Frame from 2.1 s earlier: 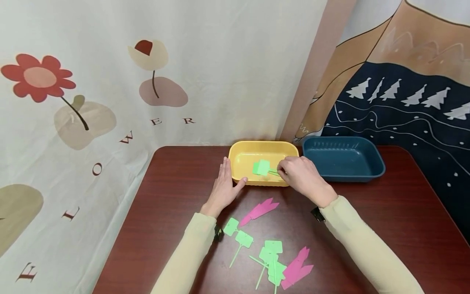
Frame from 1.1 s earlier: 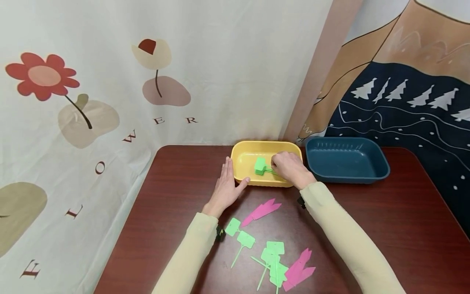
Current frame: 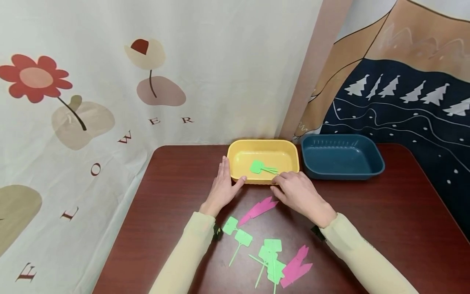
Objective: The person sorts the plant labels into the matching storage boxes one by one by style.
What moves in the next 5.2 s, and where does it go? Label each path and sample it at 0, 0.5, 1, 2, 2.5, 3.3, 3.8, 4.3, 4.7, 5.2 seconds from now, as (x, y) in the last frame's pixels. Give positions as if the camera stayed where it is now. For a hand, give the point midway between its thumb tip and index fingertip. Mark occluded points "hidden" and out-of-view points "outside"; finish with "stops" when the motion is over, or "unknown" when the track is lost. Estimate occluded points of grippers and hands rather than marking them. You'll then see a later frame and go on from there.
green T-shaped plant label: (272, 246) (272, 246) (272, 246) (289, 208) (290, 209) (294, 206) (294, 206) (291, 210) (289, 210) (288, 204)
green T-shaped plant label: (274, 273) (274, 273) (274, 273) (287, 242) stops
green T-shaped plant label: (278, 267) (278, 267) (278, 267) (297, 231) (300, 229) hidden hidden (311, 225) stops
green T-shaped plant label: (267, 256) (267, 256) (267, 256) (288, 228) stops
right hand: (266, 187) (270, 213) (266, 243) (279, 232) (290, 224) (296, 217) (296, 216) (297, 216) (296, 216) (293, 210)

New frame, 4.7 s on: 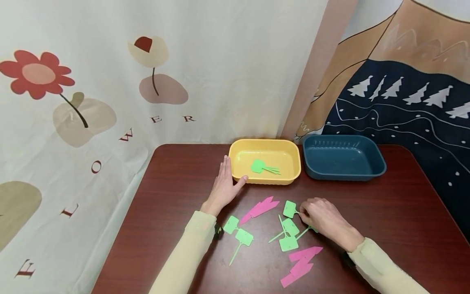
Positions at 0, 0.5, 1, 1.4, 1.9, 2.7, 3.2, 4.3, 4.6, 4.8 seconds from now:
green T-shaped plant label: (291, 210) (289, 204) (278, 190) (272, 173) (265, 159) (261, 161) (259, 165) stops
right hand: (297, 216) (294, 210) (283, 196) (276, 179) (270, 164) (266, 164) (268, 164) (284, 206) (280, 218) (277, 226)

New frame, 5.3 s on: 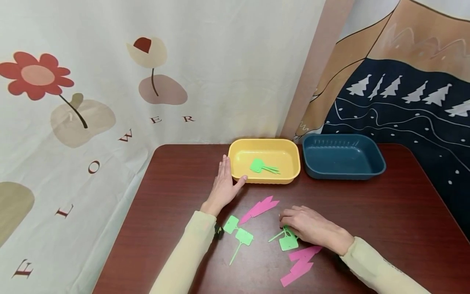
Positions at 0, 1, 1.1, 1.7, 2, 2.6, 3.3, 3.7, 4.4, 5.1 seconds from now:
green T-shaped plant label: (288, 242) (284, 227) (284, 225) (285, 219) (283, 206) (276, 181) (267, 164) (261, 162) (259, 162) (258, 166)
green T-shaped plant label: (289, 232) (300, 231) stops
right hand: (277, 229) (292, 227) (293, 227) (293, 222) (290, 213) (283, 188) (273, 170) (267, 166) (265, 166) (269, 170)

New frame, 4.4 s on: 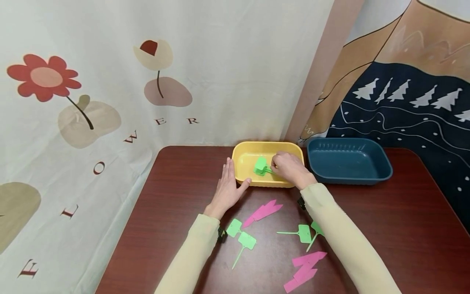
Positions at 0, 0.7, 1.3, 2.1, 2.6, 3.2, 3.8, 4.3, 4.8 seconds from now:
green T-shaped plant label: (317, 229) (317, 229) (317, 229) (319, 227) (320, 228) (320, 206) (323, 205) (326, 201) (318, 212)
right hand: (269, 169) (274, 173) (287, 194) (310, 222) (311, 231) (314, 210) (320, 217) (338, 220) (337, 222)

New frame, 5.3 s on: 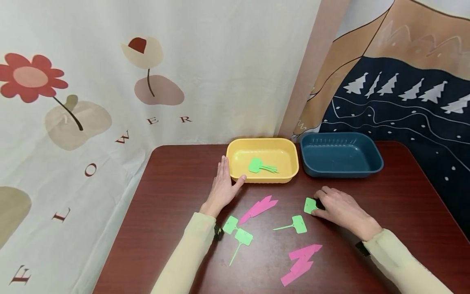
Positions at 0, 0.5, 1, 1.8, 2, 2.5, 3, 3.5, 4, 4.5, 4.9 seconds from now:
green T-shaped plant label: (311, 207) (311, 206) (311, 205) (299, 194) (291, 189) (271, 168) (261, 161) (256, 164) stops
right hand: (309, 207) (304, 207) (304, 203) (293, 191) (285, 185) (265, 163) (255, 155) (249, 157) (255, 154) (266, 164) (271, 179)

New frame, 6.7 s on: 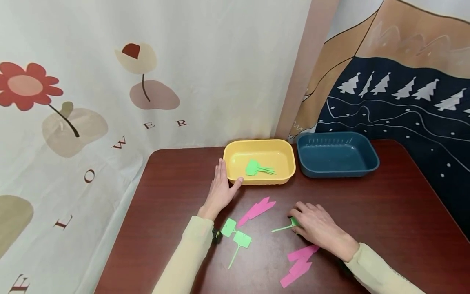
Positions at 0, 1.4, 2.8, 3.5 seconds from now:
green T-shaped plant label: (295, 223) (306, 213) (305, 203) (302, 203)
right hand: (285, 224) (299, 228) (312, 210) (297, 206)

